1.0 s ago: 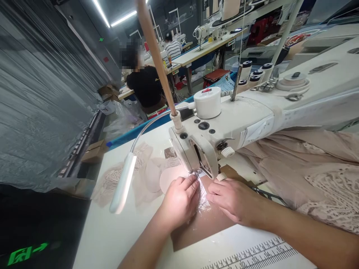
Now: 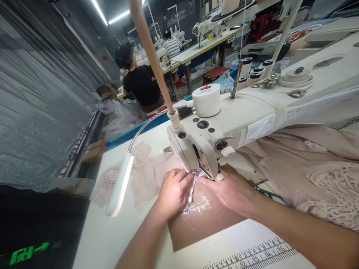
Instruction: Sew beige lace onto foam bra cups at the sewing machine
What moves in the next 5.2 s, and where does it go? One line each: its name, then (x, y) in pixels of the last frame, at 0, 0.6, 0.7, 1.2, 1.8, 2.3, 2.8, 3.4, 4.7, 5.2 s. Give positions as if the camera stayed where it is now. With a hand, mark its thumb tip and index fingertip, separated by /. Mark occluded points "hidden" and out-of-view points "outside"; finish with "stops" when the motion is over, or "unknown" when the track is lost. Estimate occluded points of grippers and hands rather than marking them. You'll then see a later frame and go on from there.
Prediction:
foam bra cup with beige lace: (173, 172) (183, 186) (183, 187) (182, 185) (183, 184) (182, 184) (180, 180) (175, 173) (195, 225) (197, 234)
black thread snips: (268, 194) (268, 194) (268, 194) (268, 194) (268, 194) (268, 194) (268, 194) (268, 194) (268, 194) (257, 196)
left hand: (189, 185)/(195, 178) (194, 197)/(194, 184) (195, 199)/(196, 186) (200, 193)/(202, 182) (202, 207)/(202, 189) (198, 198)/(203, 193) (200, 195)/(200, 182) (189, 187)/(196, 177) (205, 259)/(215, 247) (190, 208)/(183, 180)

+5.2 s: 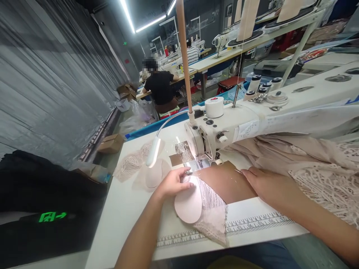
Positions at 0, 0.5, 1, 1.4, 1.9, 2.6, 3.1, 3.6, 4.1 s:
foam bra cup with beige lace: (197, 205) (197, 208) (197, 207) (200, 211) (203, 214) (199, 192) (203, 195) (197, 191) (195, 187)
black thread snips: (243, 174) (208, 179) (200, 178) (199, 175) (202, 176) (216, 170) (214, 169) (214, 169) (211, 168)
left hand: (194, 185)/(191, 168) (195, 186)/(194, 186) (195, 185)/(200, 181) (199, 188)/(203, 187) (199, 186)/(204, 187) (187, 167)/(188, 164) (204, 180)/(202, 171) (201, 179)/(199, 171) (194, 177)/(202, 169)
right hand: (257, 179)/(245, 178) (217, 183)/(207, 177) (204, 184)/(199, 179) (202, 185)/(198, 187) (201, 183)/(210, 185) (214, 180)/(203, 177) (215, 180)/(204, 171) (213, 181)/(205, 175) (213, 182)/(207, 181)

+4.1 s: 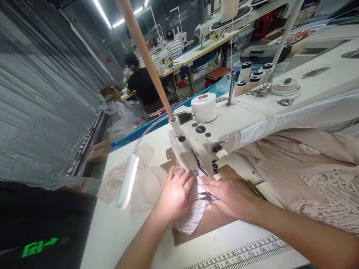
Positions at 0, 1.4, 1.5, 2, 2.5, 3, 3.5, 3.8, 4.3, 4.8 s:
foam bra cup with beige lace: (192, 205) (183, 191) (183, 190) (195, 227) (208, 266) outside (222, 222) (231, 223) (242, 240) (242, 240)
foam bra cup with beige lace: (149, 186) (149, 186) (149, 186) (149, 186) (149, 186) (149, 186) (162, 194) (174, 209) (183, 224) (188, 235)
black thread snips: (209, 197) (209, 195) (209, 194) (213, 190) (211, 208) (213, 205) (218, 189) (217, 234) (198, 197) (196, 197)
left hand: (190, 191)/(198, 180) (191, 186)/(197, 178) (191, 186)/(195, 176) (199, 219)/(203, 203) (188, 232)/(189, 220) (200, 225)/(196, 210) (169, 199)/(170, 196) (169, 190)/(169, 184) (175, 197)/(175, 200) (193, 215)/(189, 192)
right hand: (212, 195)/(205, 195) (214, 194)/(201, 187) (212, 193)/(200, 188) (208, 191)/(196, 186) (206, 214)/(193, 203) (210, 220)/(194, 203) (220, 190)/(204, 182) (231, 230)/(222, 240) (189, 210)/(191, 204) (188, 204)/(189, 206)

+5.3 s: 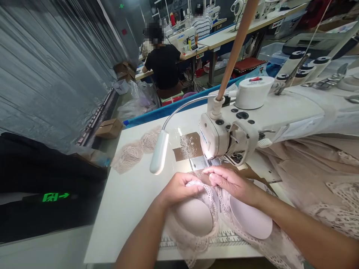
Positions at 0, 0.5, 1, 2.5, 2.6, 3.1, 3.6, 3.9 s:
foam bra cup with beige lace: (194, 218) (196, 220) (194, 218) (198, 213) (199, 214) (201, 217) (202, 215) (198, 214)
black thread snips: (210, 183) (209, 184) (216, 188) (216, 180) (213, 183) (210, 183) (213, 184) (213, 186)
left hand: (205, 189)/(204, 189) (208, 192)/(198, 196) (185, 200)/(184, 187) (203, 184)/(195, 192) (204, 186)/(199, 192) (208, 190)/(202, 196) (200, 193)/(190, 194) (200, 193)/(195, 188)
right hand: (210, 174)/(204, 176) (203, 185)/(204, 188) (204, 191)/(212, 198) (210, 183)/(207, 181) (208, 186)/(207, 185) (205, 183)/(207, 186) (203, 187)/(208, 190) (202, 188)/(206, 192)

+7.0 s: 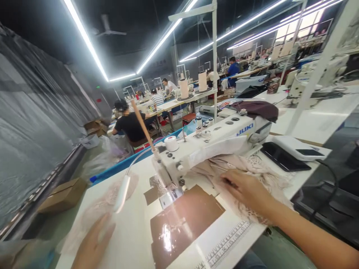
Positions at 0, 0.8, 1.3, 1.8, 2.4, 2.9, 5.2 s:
black thread snips: (229, 182) (293, 186) hidden hidden hidden hidden hidden
beige lace and mesh piece: (247, 187) (277, 198) (250, 218) outside outside outside outside
left hand: (112, 225)/(110, 213) (224, 189)/(227, 189) (256, 247)/(268, 250) outside outside/(157, 258) outside/(161, 247) unknown
right hand: (224, 183)/(219, 182) (276, 182)/(274, 185) unknown

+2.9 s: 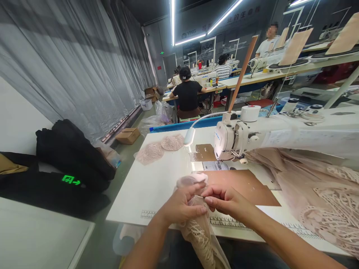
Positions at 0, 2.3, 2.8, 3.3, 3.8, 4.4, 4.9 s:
beige lace and mesh piece: (199, 224) (155, 187) stops
beige lace and mesh piece: hidden hidden (246, 230) (249, 244) (240, 244) (229, 228) (231, 204)

